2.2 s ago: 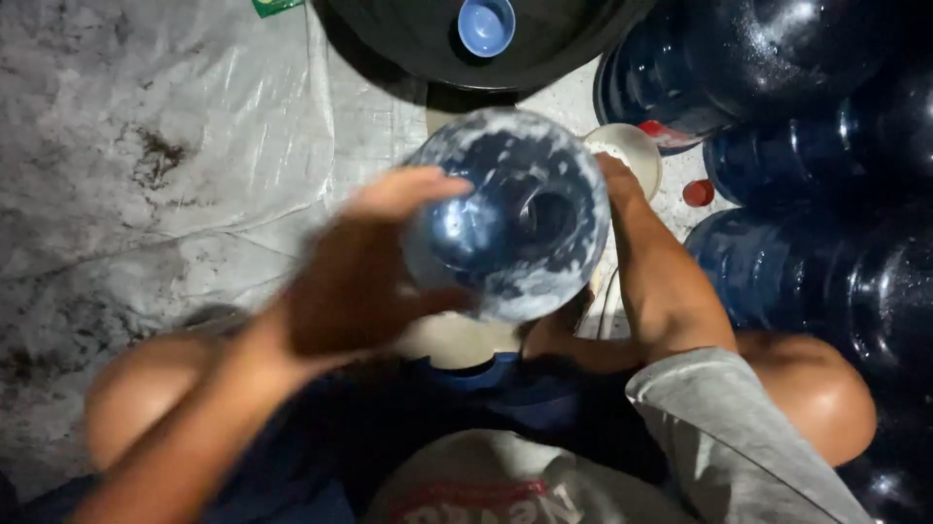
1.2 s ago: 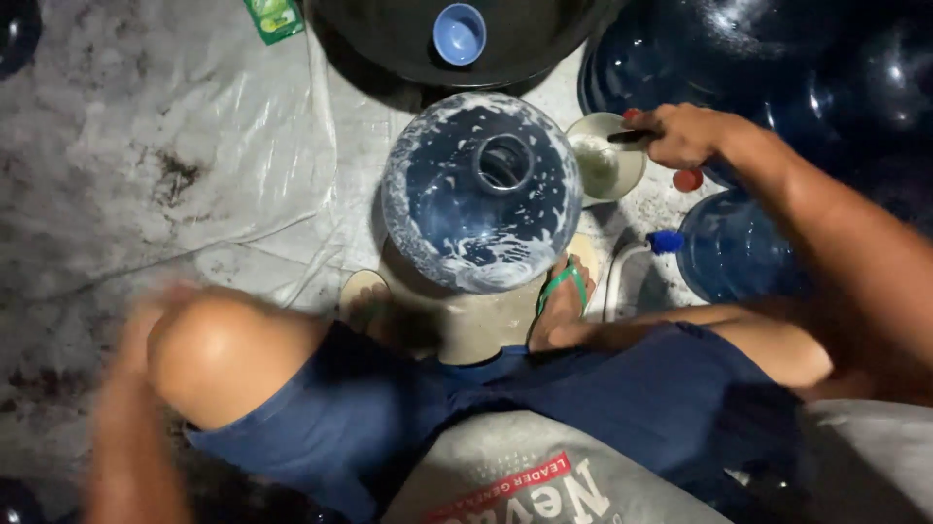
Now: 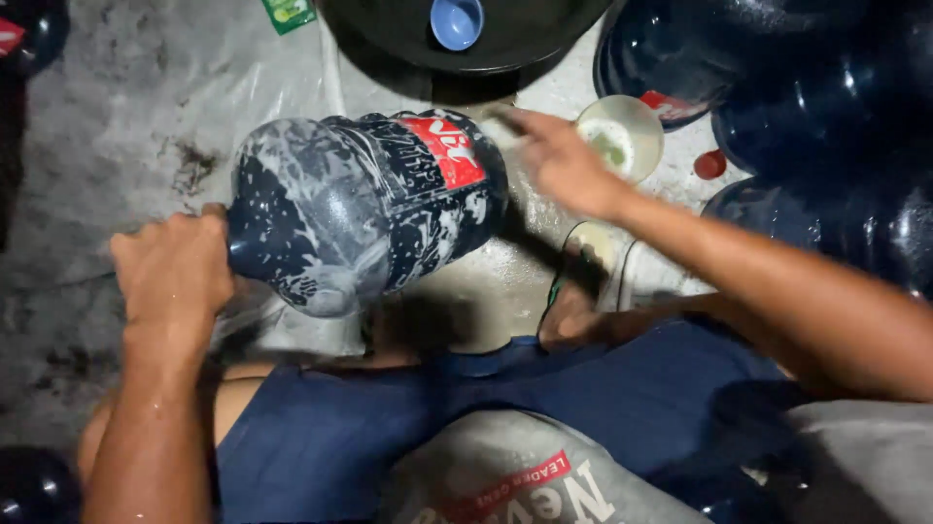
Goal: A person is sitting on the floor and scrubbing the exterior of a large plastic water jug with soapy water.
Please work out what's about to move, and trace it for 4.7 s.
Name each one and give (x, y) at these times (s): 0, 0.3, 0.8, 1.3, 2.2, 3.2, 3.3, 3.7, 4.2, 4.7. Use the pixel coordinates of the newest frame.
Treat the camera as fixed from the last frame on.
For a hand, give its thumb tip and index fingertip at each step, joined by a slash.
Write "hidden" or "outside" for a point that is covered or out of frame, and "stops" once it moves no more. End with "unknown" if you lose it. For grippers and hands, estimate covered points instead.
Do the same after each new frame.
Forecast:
large blue plastic water jug: (364, 208) (361, 216) (372, 227) (377, 235) (369, 208) (376, 206) (375, 203) (371, 203) (371, 207) (372, 210)
left hand: (230, 275)/(211, 234) (229, 290)/(209, 261) (207, 282)/(207, 264) (235, 294)/(219, 268) (227, 199)/(233, 215) (227, 196)/(227, 222) (220, 203)/(228, 220) (211, 197)/(221, 227) (223, 191)/(229, 209) (233, 194)/(237, 206)
right hand: (520, 146)/(503, 119) (441, 179)/(444, 165) (471, 186)/(474, 143) (459, 174)/(468, 142) (466, 157)/(476, 127) (439, 223)/(437, 179) (477, 206)/(478, 168) (472, 190)/(478, 149) (484, 167)/(496, 136) (477, 163)/(479, 129)

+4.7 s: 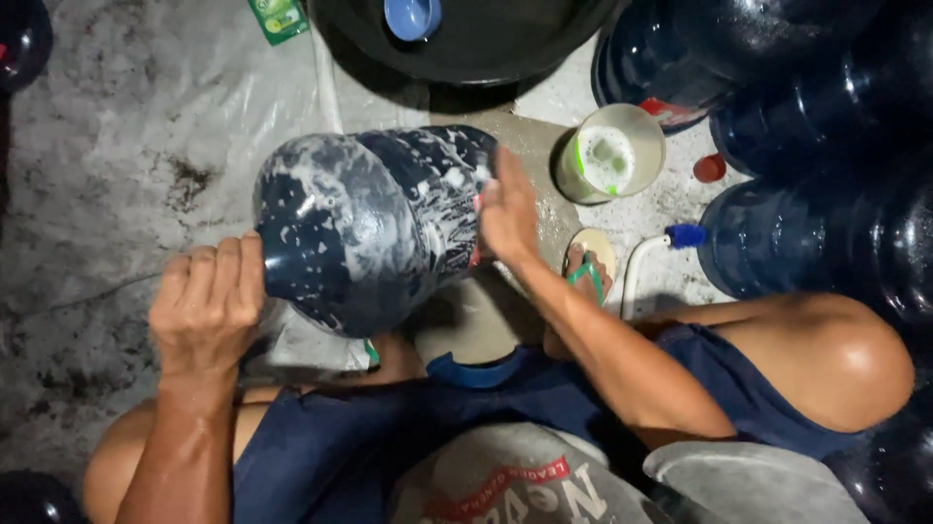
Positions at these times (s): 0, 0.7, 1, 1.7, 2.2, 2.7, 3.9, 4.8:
large blue plastic water jug: (376, 226) (389, 241) (391, 241) (373, 227) (386, 224) (387, 222) (386, 214) (392, 199)
left hand: (247, 233)/(250, 244) (263, 241)/(266, 257) (273, 256)/(278, 247) (237, 241)/(194, 220) (260, 230)/(230, 230) (266, 229)/(229, 225) (253, 205)/(217, 206) (293, 199)/(248, 177)
right hand: (487, 183)/(488, 147) (460, 204)/(447, 160) (488, 191)/(492, 153) (469, 208)/(474, 168) (448, 224)/(455, 181) (442, 177)/(433, 139) (522, 223)/(533, 193) (528, 219)/(542, 191)

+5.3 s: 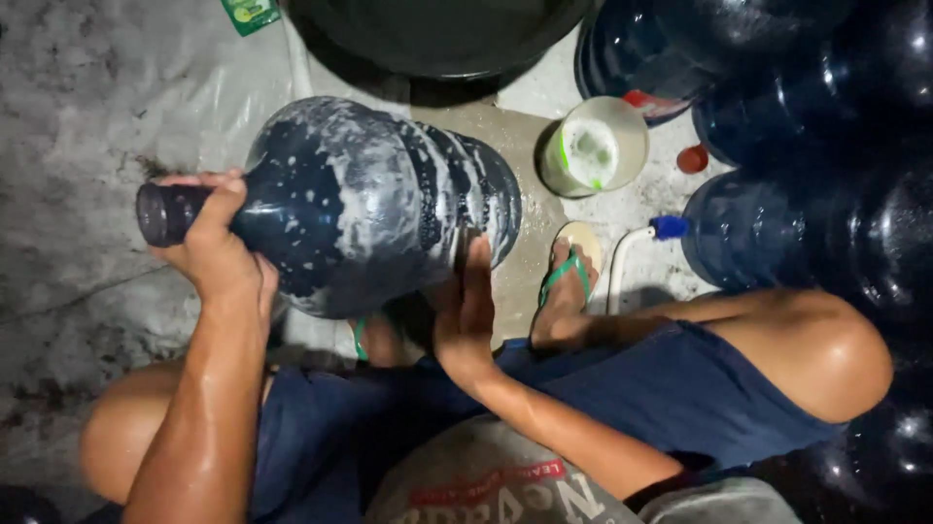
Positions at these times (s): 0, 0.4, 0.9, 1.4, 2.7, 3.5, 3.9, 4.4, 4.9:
small dark scrub brush: (466, 247) (463, 200) (429, 197) (449, 195) (496, 199) (445, 179) (443, 192) (449, 191) (432, 185)
left hand: (233, 187)/(200, 198) (233, 193)/(201, 199) (230, 196)/(196, 205) (243, 204)/(209, 201) (245, 209)/(207, 205) (254, 215)/(207, 197) (252, 217)/(209, 197) (245, 205)/(200, 190) (241, 199)/(202, 205)
right hand: (458, 269)/(478, 234) (461, 220)/(469, 188) (430, 233)/(445, 186) (458, 224)/(463, 181) (500, 225)/(504, 192) (458, 217)/(461, 178) (448, 229)/(451, 185) (455, 224)/(453, 182) (434, 216)/(435, 174)

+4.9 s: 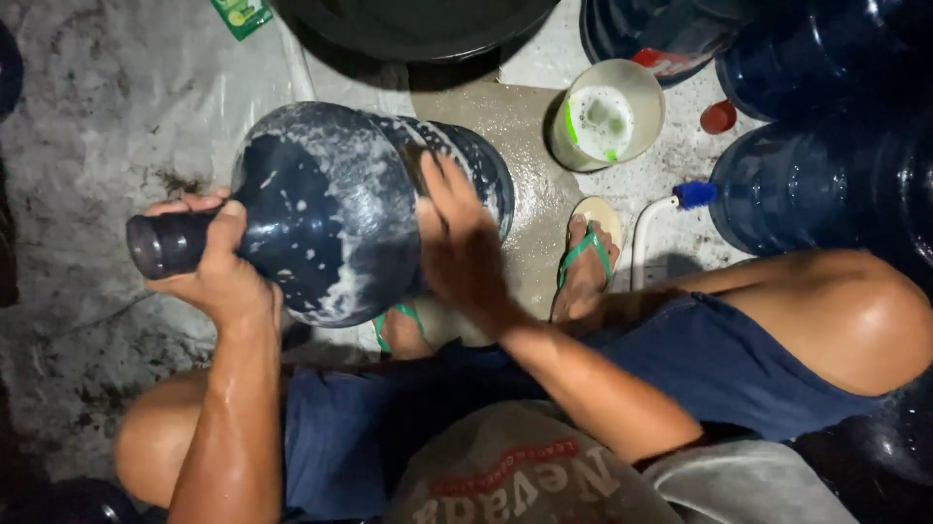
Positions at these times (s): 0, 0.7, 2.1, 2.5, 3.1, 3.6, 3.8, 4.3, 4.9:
large blue plastic water jug: (357, 211) (356, 209) (349, 218) (344, 214) (342, 212) (339, 215) (345, 214) (352, 220) (351, 229)
small dark scrub brush: (423, 172) (458, 170) (489, 180) (498, 183) (494, 164) (482, 163) (432, 162) (447, 161) (431, 147)
left hand: (230, 206)/(192, 217) (231, 208)/(196, 219) (224, 218)/(179, 227) (214, 224)/(171, 228) (216, 223)/(175, 231) (209, 228)/(173, 232) (213, 226)/(176, 234) (230, 228)/(182, 224) (240, 233)/(193, 223)
right hand: (427, 204)/(425, 159) (465, 208)/(466, 163) (493, 208)/(497, 172) (501, 213)/(505, 177) (496, 191)/(501, 159) (481, 185)/(483, 149) (448, 192)/(444, 150) (462, 192)/(457, 153) (445, 167)/(439, 142)

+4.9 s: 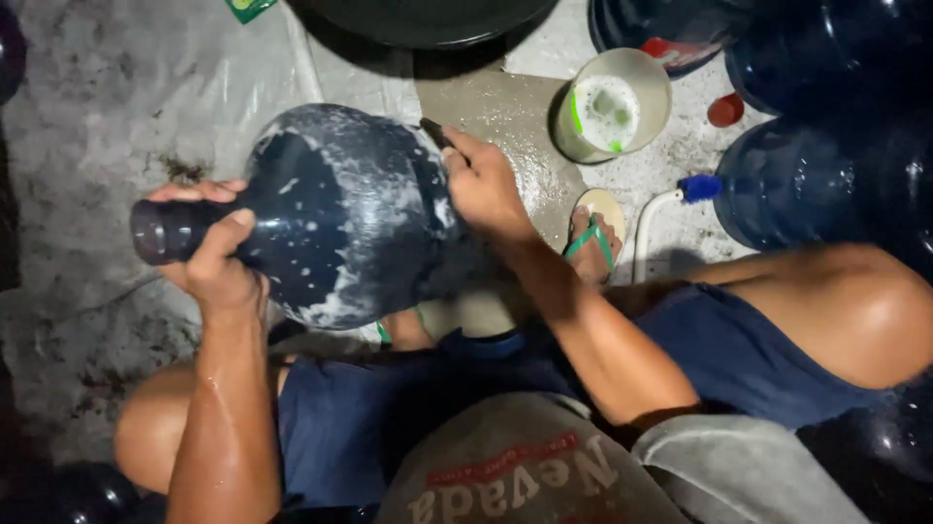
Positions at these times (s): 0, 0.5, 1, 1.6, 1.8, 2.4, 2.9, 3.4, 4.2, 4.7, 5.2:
large blue plastic water jug: (353, 215) (366, 215) (392, 216) (429, 197) (400, 199) (348, 195) (335, 176) (341, 174) (340, 214) (325, 222) (321, 216)
small dark scrub brush: (436, 137) (423, 166) (512, 165) (515, 158) (516, 156) (474, 162) (473, 160) (466, 165) (437, 139) (419, 172) (401, 213)
left hand: (242, 215)/(195, 203) (244, 210)/(199, 195) (335, 238)/(300, 194) (203, 329)/(220, 336) (85, 364)/(104, 390) (215, 157)/(166, 163) (205, 187)/(150, 181) (199, 168)/(146, 180) (283, 191)/(224, 189) (251, 175)/(182, 177) (209, 192)/(155, 200)
right hand: (450, 157)/(444, 132) (436, 202)/(434, 159) (520, 183)/(523, 156) (535, 176)/(532, 161) (526, 172)/(526, 151) (479, 198)/(485, 160) (470, 186)/(482, 152) (460, 192)/(474, 156) (452, 168)/(449, 138) (426, 201)/(432, 165) (405, 243)/(406, 197)

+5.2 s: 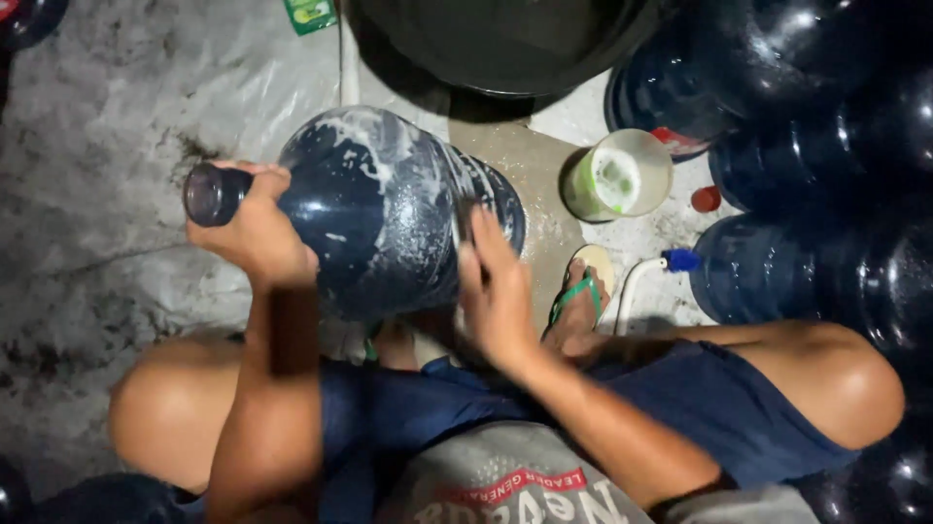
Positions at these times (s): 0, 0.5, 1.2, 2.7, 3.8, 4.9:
large blue plastic water jug: (386, 213) (393, 212) (406, 215) (396, 230) (399, 220) (392, 256)
small dark scrub brush: (466, 221) (473, 224) (489, 178) (420, 183) (492, 231) (421, 327)
left hand: (290, 171)/(241, 168) (301, 170)/(255, 165) (313, 176)/(286, 178) (359, 172)/(304, 159) (401, 214)/(379, 173) (400, 235)/(375, 212)
right hand: (467, 249)/(472, 208) (481, 250)/(484, 212) (495, 201)/(492, 180) (450, 234)/(419, 193) (509, 283)/(496, 235) (465, 386)/(439, 310)

